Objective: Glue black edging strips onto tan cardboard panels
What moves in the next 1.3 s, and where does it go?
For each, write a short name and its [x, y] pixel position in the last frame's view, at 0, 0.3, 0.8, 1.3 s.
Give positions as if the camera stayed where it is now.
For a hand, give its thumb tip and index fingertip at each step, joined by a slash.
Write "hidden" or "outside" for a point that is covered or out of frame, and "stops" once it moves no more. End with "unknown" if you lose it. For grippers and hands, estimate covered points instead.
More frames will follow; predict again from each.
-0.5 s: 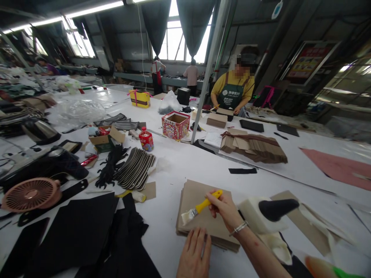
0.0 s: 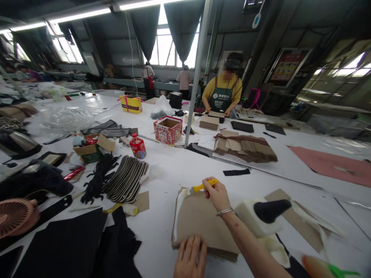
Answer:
yellow-handled glue brush: [201, 187] [229, 196] [255, 266] outside
left hand: [202, 254]/[206, 242] [202, 256]/[207, 244] [206, 251]/[211, 241] [212, 255]/[214, 253]
right hand: [202, 180]/[203, 183] [233, 186]/[234, 191] [254, 275]/outside outside

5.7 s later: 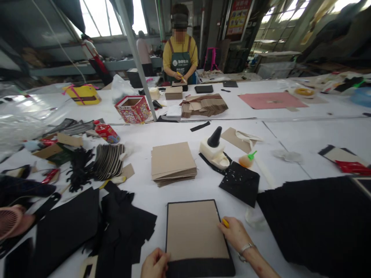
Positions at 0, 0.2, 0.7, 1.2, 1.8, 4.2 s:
left hand: [170, 249]/[164, 262] [168, 250]/[163, 262] [166, 253]/[163, 261] [188, 236]/[194, 223] [205, 236]/[204, 213] [122, 223]/[123, 214]

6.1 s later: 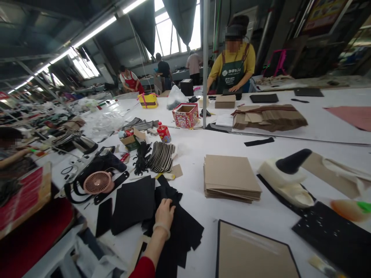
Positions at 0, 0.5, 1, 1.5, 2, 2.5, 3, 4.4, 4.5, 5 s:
yellow-handled glue brush: hidden hidden outside outside outside outside [319, 267] [303, 255] [305, 255] outside
black edging strip: hidden [168, 198] [177, 224] outside outside [281, 277] [288, 262] [260, 238] [261, 239] [259, 247]
left hand: [173, 206]/[173, 204] [175, 206]/[174, 207] [179, 220]/[181, 212] [237, 264]/[232, 260] [248, 270]/[246, 268] [247, 258]/[238, 247] [268, 252]/[260, 228] [229, 228]/[224, 226] [228, 229]/[223, 227] [229, 231]/[232, 222]

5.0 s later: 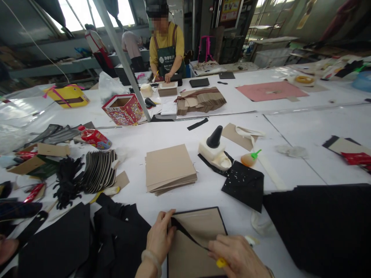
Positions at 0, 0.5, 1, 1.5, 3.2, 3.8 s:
yellow-handled glue brush: [231, 256] [225, 218] [221, 214] [221, 214] hidden [225, 244]
black edging strip: [189, 235] [194, 224] [193, 219] [193, 218] [191, 223] [197, 222]
left hand: [171, 227]/[174, 215] [173, 221]/[169, 230] [174, 217]/[169, 226] [174, 217]/[168, 226] [91, 226]/[86, 225] [187, 234]/[188, 207]
right hand: [214, 252]/[213, 261] [216, 216]/[224, 225] [215, 213]/[219, 222] [214, 212]/[218, 221] unknown

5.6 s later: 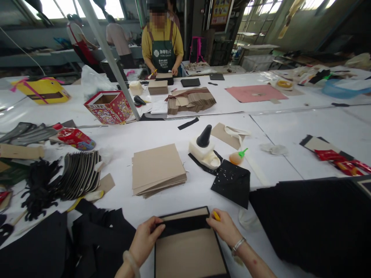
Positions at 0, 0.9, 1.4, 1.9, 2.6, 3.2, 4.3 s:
yellow-handled glue brush: [217, 216] [210, 209] [213, 212] [210, 209] [210, 210] [210, 210] [221, 233]
black edging strip: [185, 225] [183, 219] [185, 222] [184, 220] [184, 220] [185, 219] [187, 216]
left hand: [164, 224]/[163, 227] [162, 221]/[160, 217] [161, 221]/[159, 218] [162, 219]/[160, 216] [162, 219]/[159, 218] [176, 235]/[184, 223] [177, 234]/[174, 214]
right hand: [208, 218]/[213, 223] [205, 211]/[204, 209] [208, 214]/[210, 218] [207, 209]/[209, 214] [206, 208]/[208, 214] [206, 209]/[207, 214] [217, 228]/[215, 223]

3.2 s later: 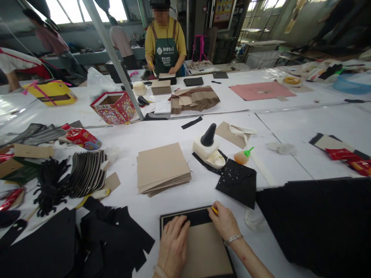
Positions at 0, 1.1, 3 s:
yellow-handled glue brush: [215, 210] [227, 233] hidden
black fabric sheet: [42, 247] [42, 247] outside
left hand: [181, 234]/[189, 222] [182, 233]/[179, 213] [43, 269]/[34, 266]
right hand: [211, 209]/[213, 214] [223, 228]/[220, 223] unknown

